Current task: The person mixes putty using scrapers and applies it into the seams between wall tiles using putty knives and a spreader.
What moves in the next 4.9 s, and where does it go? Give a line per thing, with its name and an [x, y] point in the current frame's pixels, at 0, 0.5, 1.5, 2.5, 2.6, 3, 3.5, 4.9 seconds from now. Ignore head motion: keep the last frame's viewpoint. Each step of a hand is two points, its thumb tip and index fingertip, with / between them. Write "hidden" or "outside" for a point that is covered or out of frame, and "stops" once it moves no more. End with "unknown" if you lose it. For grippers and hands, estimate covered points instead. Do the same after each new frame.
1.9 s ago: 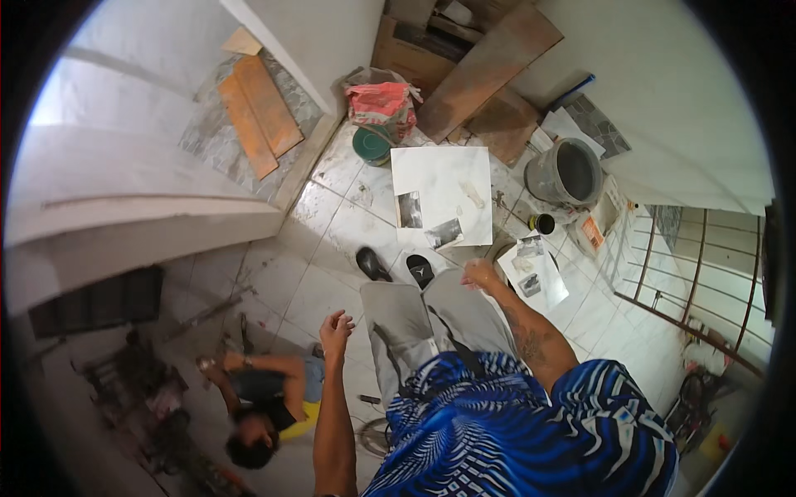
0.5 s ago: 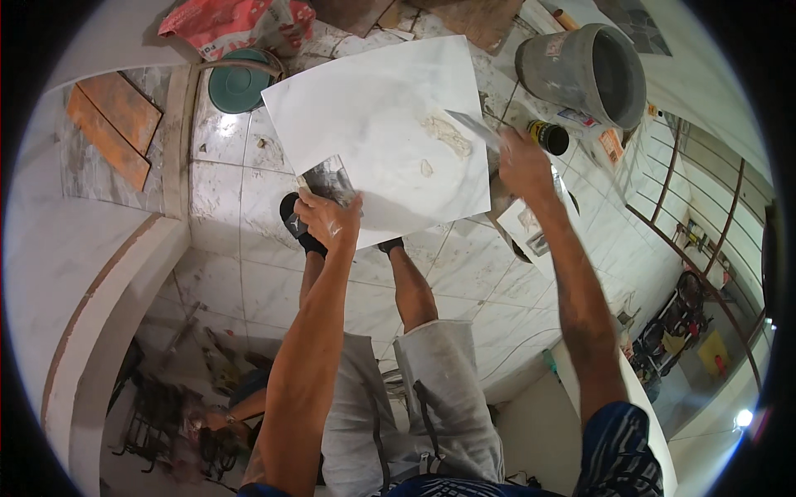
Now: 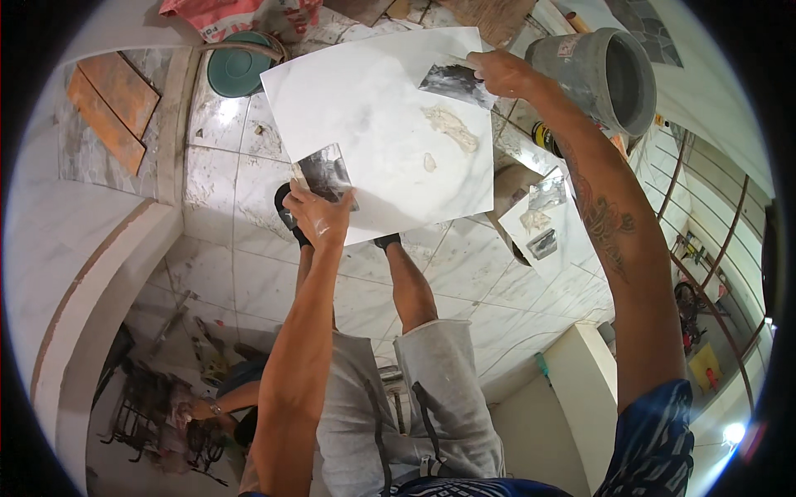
metal scraper with light wooden grip: [455, 82] [520, 134] [398, 191] stops
wide metal scraper with black grip: [547, 194] [547, 194] [547, 194] [559, 204] [562, 212] [557, 214] [503, 205] [504, 201]
left hand: [350, 193]/[293, 183] [333, 199]/[277, 200] [509, 255]/[503, 245] [544, 253]/[539, 242] [555, 236]/[561, 222] [549, 216]/[548, 204] [502, 208]/[495, 197] [502, 194]/[496, 182]
right hand: [480, 78]/[472, 68] [527, 149]/[531, 146] [551, 222]/[554, 216] [575, 195]/[570, 188] [580, 204]/[575, 197] [569, 221]/[574, 217] [531, 236]/[538, 246] [536, 240]/[532, 243]

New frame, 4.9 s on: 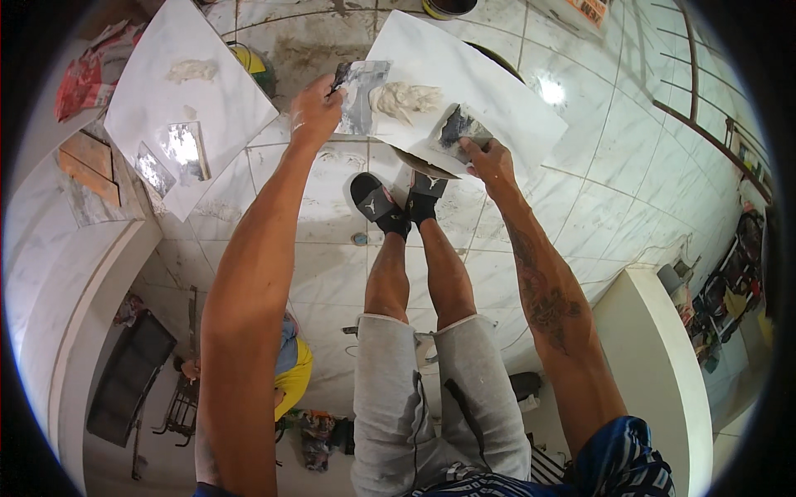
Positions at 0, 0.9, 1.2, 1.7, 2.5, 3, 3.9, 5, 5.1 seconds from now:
wide metal scraper with black grip: [361, 97] [425, 109] [425, 110] [440, 110] [444, 150] [502, 234] [547, 233] [325, 262] [315, 265]
pink and gray rubber spreader: [460, 132] [470, 145] [489, 132] [478, 117] [628, 283] outside [655, 258] [492, 94] [445, 100]
left hand: [341, 89]/[332, 79] [409, 99]/[405, 89] [411, 100]/[409, 90] [424, 102]/[421, 89] [406, 124]/[422, 101] [427, 241]/[472, 155] [503, 251]/[509, 171] [278, 274]/[285, 243] [270, 274]/[279, 244]
right hand: [463, 138]/[469, 147] [475, 156]/[480, 165] [489, 142]/[497, 149] [475, 125]/[487, 129] [610, 280]/[606, 240] [554, 409]/[622, 426] [628, 261]/[634, 227] [481, 110]/[488, 99] [448, 123]/[452, 108]

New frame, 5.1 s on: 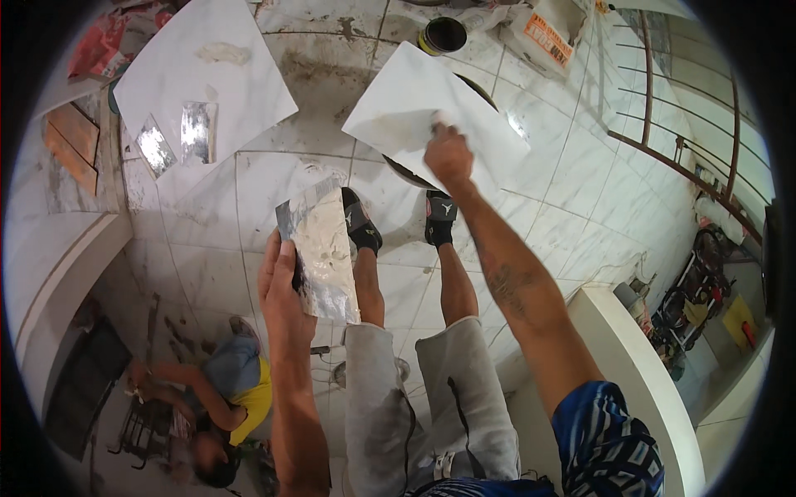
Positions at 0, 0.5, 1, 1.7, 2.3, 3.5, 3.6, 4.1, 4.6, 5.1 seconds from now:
wide metal scraper with black grip: [320, 250] [302, 254] [319, 277] [346, 273] [332, 281] [315, 286] [316, 284] [287, 354] hidden hidden
pink and gray rubber spreader: [439, 121] [386, 97] [429, 183] [403, 127] [463, 94] [385, 139] [398, 159] [454, 223] hidden hidden
left hand: [287, 244]/[294, 220] [266, 248]/[272, 224] [281, 280]/[281, 257] [305, 273]/[306, 245] [294, 280]/[294, 251] [276, 289]/[277, 262] [277, 288]/[276, 259] [253, 371]/[246, 333] unknown
right hand: [437, 143]/[440, 130] [406, 108]/[394, 98] [446, 178]/[435, 175] [415, 130]/[407, 120] [462, 113]/[456, 100] [406, 149]/[385, 139] [415, 162]/[396, 155] [479, 225]/[452, 204] unknown

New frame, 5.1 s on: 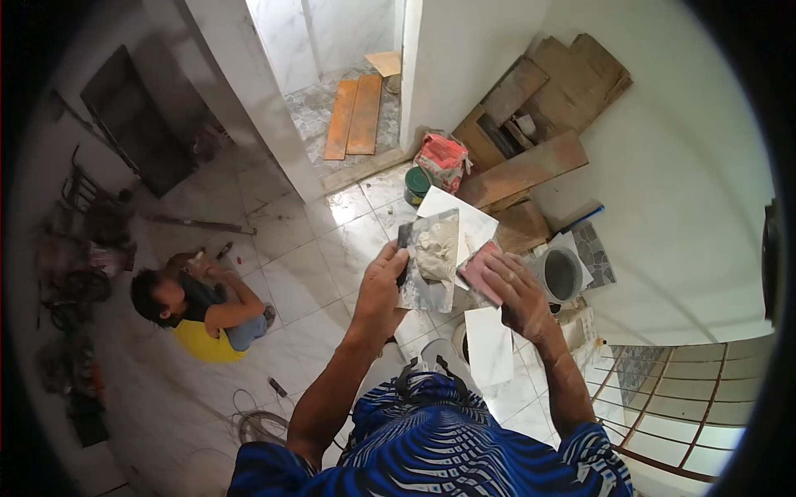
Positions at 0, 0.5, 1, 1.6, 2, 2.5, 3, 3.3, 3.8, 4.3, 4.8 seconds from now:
wide metal scraper with black grip: [428, 260] [355, 200] [331, 125] [328, 62] [358, 50] [354, 28] [343, 29] [348, 26] [329, 18] [334, 16] [330, 10]
pink and gray rubber spreader: [483, 271] [410, 175] [357, 77] [377, 67] [380, 47] [384, 39] [385, 52] [386, 50] [356, 27] [357, 23] [354, 12]
left hand: [403, 249]/[417, 234] [332, 194]/[346, 184] [314, 121]/[324, 115] [316, 57]/[325, 54] [348, 44]/[358, 45] [345, 23]/[352, 25] [335, 25]/[341, 26] [341, 21]/[347, 23] [325, 14]/[330, 16] [330, 12]/[335, 15] [325, 5]/[330, 8]
right hand: [496, 292]/[487, 268] [423, 151]/[407, 155] [361, 65]/[362, 71] [379, 60]/[382, 66] [391, 37]/[380, 43] [389, 32]/[381, 38] [392, 46]/[386, 51] [392, 45]/[389, 50] [365, 23]/[361, 29] [371, 20]/[362, 23] [363, 9]/[358, 12]

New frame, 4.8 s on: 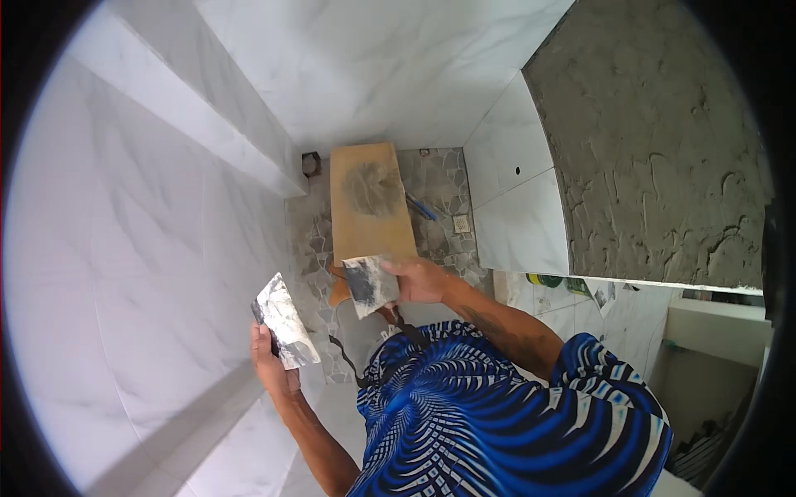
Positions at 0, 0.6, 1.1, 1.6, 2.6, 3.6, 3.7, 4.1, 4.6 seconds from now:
wide metal scraper with black grip: [285, 322] [302, 192] [351, 154] [391, 138] [467, 114] [499, 236] [494, 243] [482, 232] [482, 227]
pink and gray rubber spreader: [371, 283] [465, 294] [508, 287] [543, 253] [547, 235] hidden hidden hidden [473, 255]
left hand: [260, 327]/[262, 311] [284, 183]/[297, 176] [336, 144]/[347, 140] unknown
right hand: [387, 262]/[367, 270] [492, 295]/[472, 275] [536, 286]/[520, 270] [568, 251]/[548, 239] [568, 235]/[549, 221] [495, 231]/[477, 225] [494, 228]/[478, 221] [483, 237]/[470, 231] [490, 259]/[480, 250]

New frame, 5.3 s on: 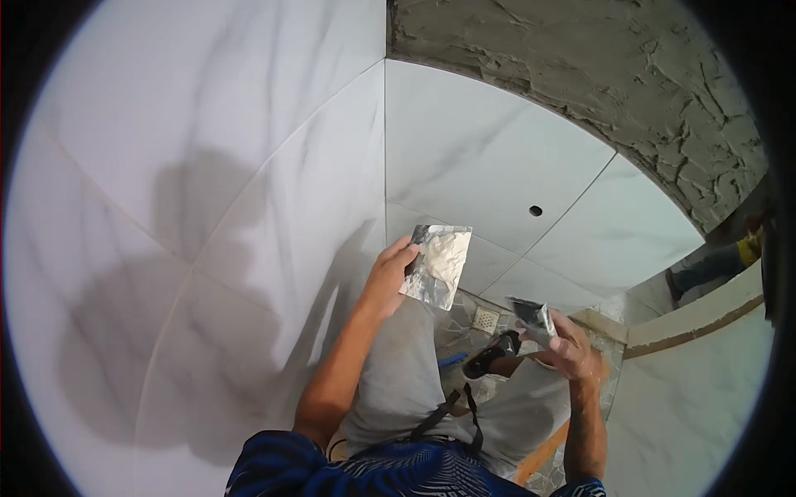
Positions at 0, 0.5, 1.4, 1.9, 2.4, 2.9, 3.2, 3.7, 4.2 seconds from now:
pink and gray rubber spreader: [534, 322] [517, 280] [521, 237] [427, 159] [370, 86] [389, 90] [394, 100] [382, 96] [379, 88]
left hand: [416, 249]/[427, 241] [411, 240]/[419, 232] [405, 239]/[413, 234] [420, 246]/[429, 240] [421, 250]/[431, 243] stops
right hand: [558, 340]/[534, 307] [531, 320]/[521, 274] [558, 244]/[519, 227] [426, 183]/[432, 142] [371, 135]/[373, 87] [384, 105]/[398, 104] [399, 96]/[410, 101] [384, 107]/[397, 107] [374, 100]/[382, 100]

